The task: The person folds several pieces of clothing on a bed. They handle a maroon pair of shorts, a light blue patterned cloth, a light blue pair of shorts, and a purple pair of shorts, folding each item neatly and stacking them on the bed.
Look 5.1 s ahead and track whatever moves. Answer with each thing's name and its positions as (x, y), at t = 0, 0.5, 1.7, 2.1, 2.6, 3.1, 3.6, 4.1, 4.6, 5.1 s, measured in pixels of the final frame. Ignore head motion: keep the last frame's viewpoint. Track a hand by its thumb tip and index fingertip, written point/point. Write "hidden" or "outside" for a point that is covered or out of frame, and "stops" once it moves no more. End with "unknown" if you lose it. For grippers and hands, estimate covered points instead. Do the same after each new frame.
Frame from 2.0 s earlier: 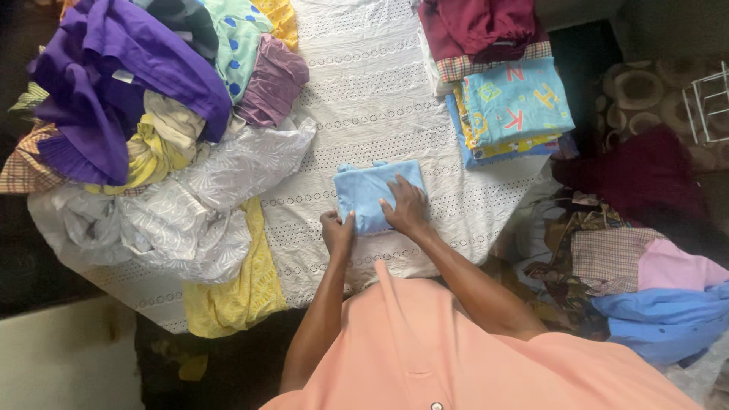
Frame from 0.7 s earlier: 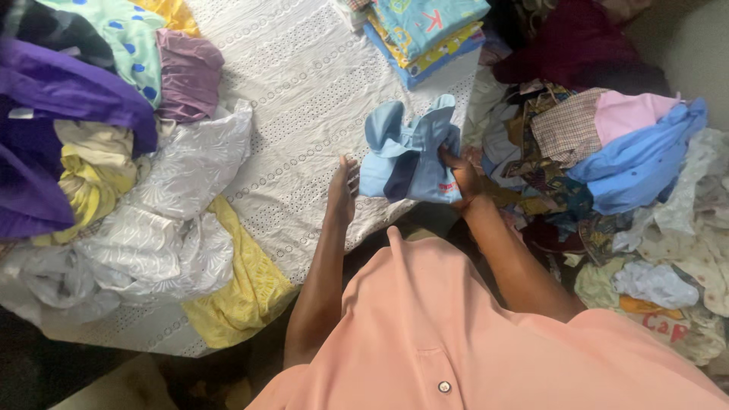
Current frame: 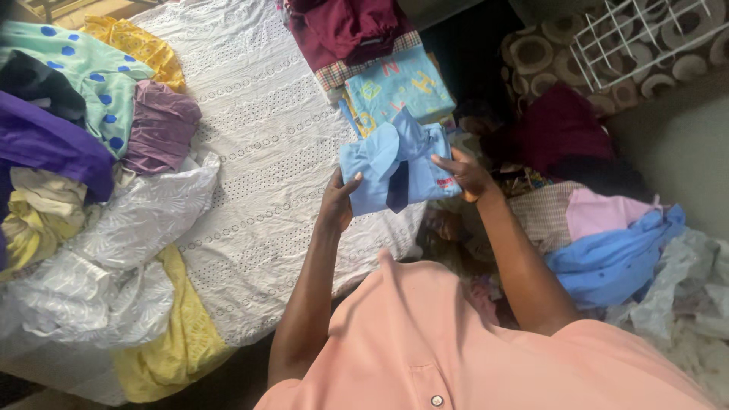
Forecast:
light blue collared shirt with navy tie: (400, 169) (396, 78) (385, 78) stops
purple skirt: (40, 146) (40, 146) (40, 146) (40, 146) (40, 146) (40, 146) (40, 146) (40, 146) (31, 132) (46, 119)
left hand: (360, 176)/(358, 159) (367, 79)/(355, 68) (389, 120)/(377, 99) (331, 216)/(319, 210) (288, 289)/(264, 288) (245, 318)/(215, 313) (218, 315)/(192, 307) (146, 280)/(133, 276) outside outside
right hand: (436, 158)/(428, 150) (442, 61)/(441, 42) (405, 97)/(397, 80) (357, 188)/(348, 184) (307, 262)/(301, 259) (244, 314)/(240, 306) (211, 305)/(210, 298) (136, 263)/(139, 257) outside outside

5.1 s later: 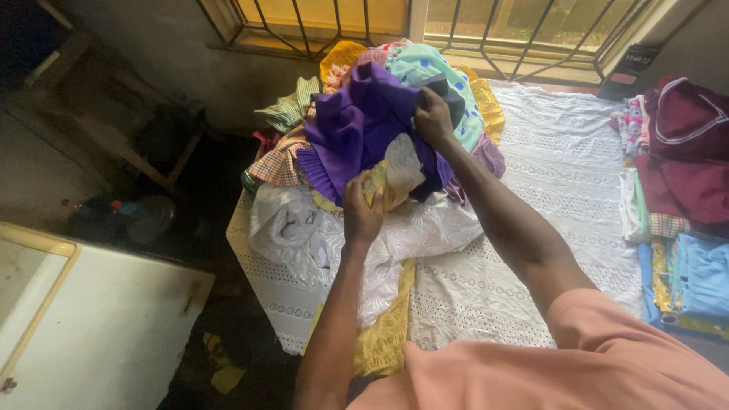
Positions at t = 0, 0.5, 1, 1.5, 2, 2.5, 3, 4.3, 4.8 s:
purple skirt: (364, 123) (402, 150) (409, 144) (441, 118) (518, 223) (596, 369) outside outside outside
left hand: (379, 189)/(367, 171) (415, 145)/(369, 108) (404, 101)/(409, 80) (436, 155)/(410, 122) (479, 261)/(466, 231) (524, 347)/(515, 326) outside outside outside
right hand: (411, 101)/(405, 91) (474, 152)/(467, 139) (439, 176)/(473, 127) (443, 133)/(441, 118) (514, 213)/(501, 205) (676, 342)/(660, 320) outside outside outside

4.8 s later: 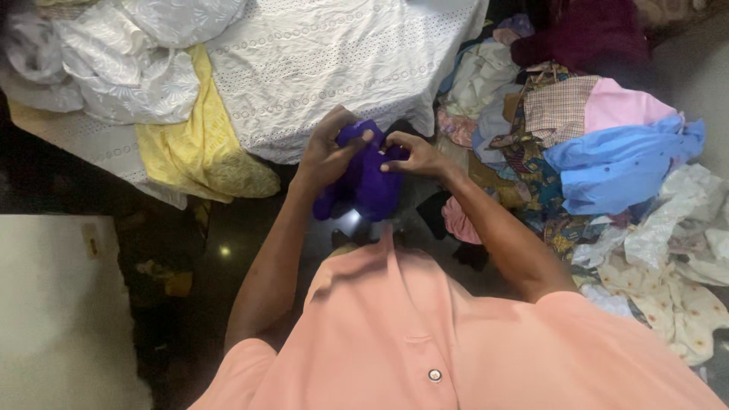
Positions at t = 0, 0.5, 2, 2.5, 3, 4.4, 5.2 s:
purple skirt: (364, 177) (327, 174) (342, 179) (327, 160) (262, 37) (292, 19) (293, 25)
left hand: (368, 136)/(359, 132) (265, 130)/(256, 130) (268, 190)/(247, 184) (240, 163)/(218, 166) (142, 15)/outside outside (244, 2)/outside
right hand: (383, 170)/(383, 154) (396, 162)/(391, 147) (424, 122)/(424, 108) (401, 85)/(408, 75) outside outside outside

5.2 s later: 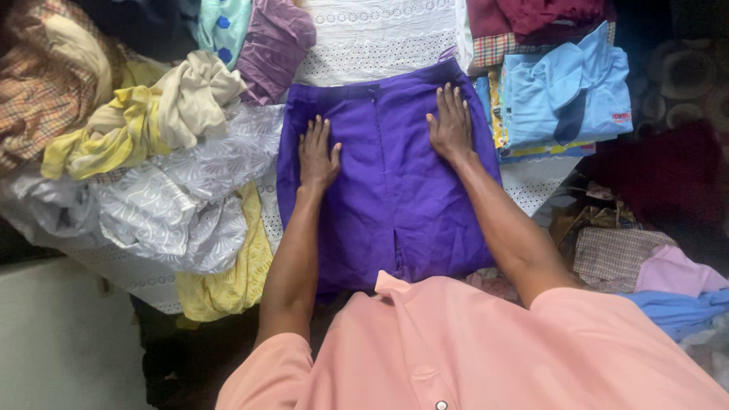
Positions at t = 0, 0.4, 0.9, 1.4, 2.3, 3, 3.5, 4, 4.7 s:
purple skirt: (387, 177) (383, 180) (378, 195) (374, 214) (398, 206) (407, 198) (400, 187) (391, 168) (427, 171)
left hand: (337, 144)/(325, 121) (285, 210)/(277, 204) (291, 261)/(281, 260) (281, 271)/(270, 267) (413, 268)/(404, 250) (416, 233)/(405, 223) (452, 157)/(446, 149) (496, 70)/(460, 71) (474, 48)/(459, 60)
right hand: (427, 117)/(440, 89) (378, 188)/(385, 160) (372, 245)/(376, 221) (390, 264)/(398, 245) (515, 231)/(526, 226) (511, 211)/(517, 209) (502, 166)/(506, 169) (495, 158)/(501, 150) (535, 151)/(536, 138)

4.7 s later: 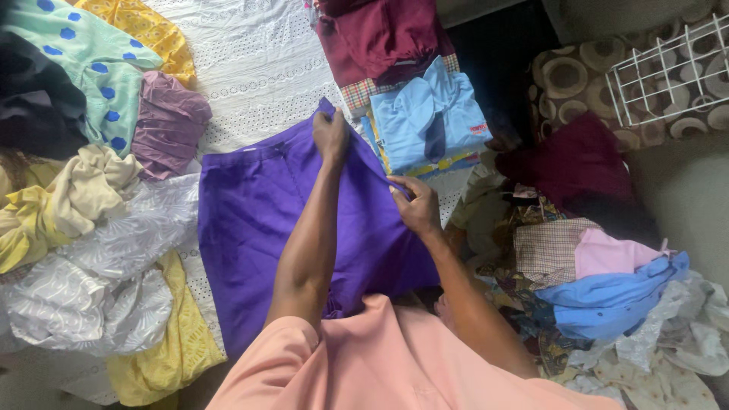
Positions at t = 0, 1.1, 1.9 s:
purple skirt: (319, 222) (278, 248) (269, 251)
left hand: (337, 109)/(331, 120) (228, 151)/(230, 160) (215, 237)/(218, 216)
right hand: (393, 188)/(391, 177) (231, 251)/(234, 242) (223, 262)/(227, 258)

